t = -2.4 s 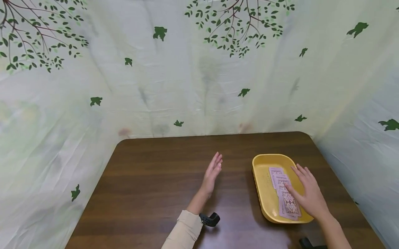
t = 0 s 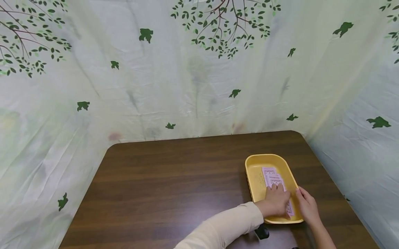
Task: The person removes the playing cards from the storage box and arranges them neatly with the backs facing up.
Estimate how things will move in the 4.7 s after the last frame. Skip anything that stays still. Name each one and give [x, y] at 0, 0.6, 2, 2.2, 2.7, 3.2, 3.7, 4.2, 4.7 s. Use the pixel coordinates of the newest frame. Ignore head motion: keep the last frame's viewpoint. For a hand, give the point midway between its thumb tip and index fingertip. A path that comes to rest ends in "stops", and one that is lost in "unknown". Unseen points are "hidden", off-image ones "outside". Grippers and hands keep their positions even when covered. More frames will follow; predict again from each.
pink-backed playing card: [285, 204] [284, 204] [282, 201] [282, 201] [256, 164] [231, 168] stops
left hand: [284, 209] [283, 208] [280, 190] [278, 190] [253, 153] [227, 157] [227, 162] stops

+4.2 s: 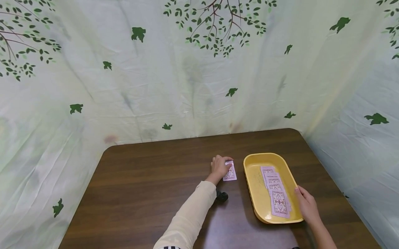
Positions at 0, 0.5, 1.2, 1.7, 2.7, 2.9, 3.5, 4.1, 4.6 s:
left hand: [226, 162] [226, 163] [260, 162] [283, 209] [283, 207] [282, 206] [283, 204] [280, 196] [277, 194]

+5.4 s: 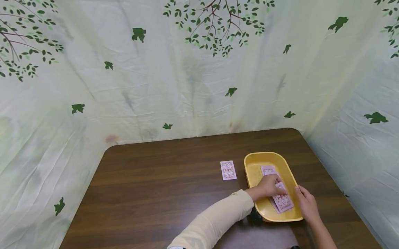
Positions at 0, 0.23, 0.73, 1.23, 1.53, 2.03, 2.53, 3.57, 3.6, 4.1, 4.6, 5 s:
pink-backed playing card: [282, 197] [282, 192] [278, 189] [262, 179] [248, 173] [219, 172] [211, 171] [209, 169] stops
left hand: [277, 189] [277, 185] [273, 182] [257, 171] [244, 166] [216, 166] [208, 166] [206, 164] [206, 164] [206, 165] [229, 160] [272, 195]

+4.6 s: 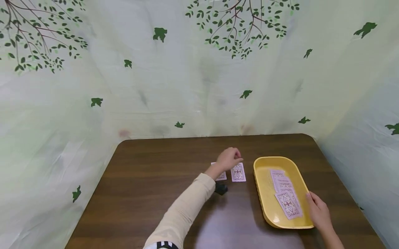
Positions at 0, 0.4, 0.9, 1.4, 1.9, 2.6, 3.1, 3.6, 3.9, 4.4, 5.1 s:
pink-backed playing card: [288, 205] [288, 205] [294, 208] [294, 208] [294, 208] [295, 208] [296, 207] [279, 183] [241, 170] [202, 170] [199, 172]
left hand: [242, 164] [285, 201] [291, 210] [290, 210] [291, 210] [294, 213] [294, 209] [277, 180] [240, 167] [201, 171] [198, 173]

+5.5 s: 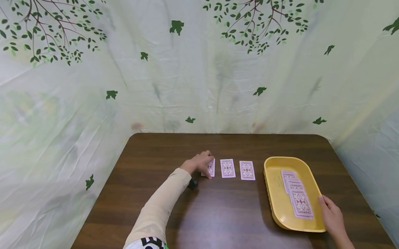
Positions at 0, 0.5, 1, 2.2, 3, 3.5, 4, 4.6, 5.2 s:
left hand: [208, 168] [208, 168] [242, 156] [305, 217] [304, 218] [304, 214] [303, 208] [303, 210] [306, 211]

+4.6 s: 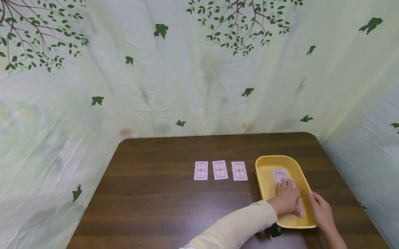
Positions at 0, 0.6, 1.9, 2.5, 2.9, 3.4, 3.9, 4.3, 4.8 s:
pink-backed playing card: [294, 203] [294, 203] [257, 179] [209, 169] [185, 170] [180, 172] stops
left hand: [293, 207] [297, 208] [258, 184] [210, 172] [186, 173] [180, 175] stops

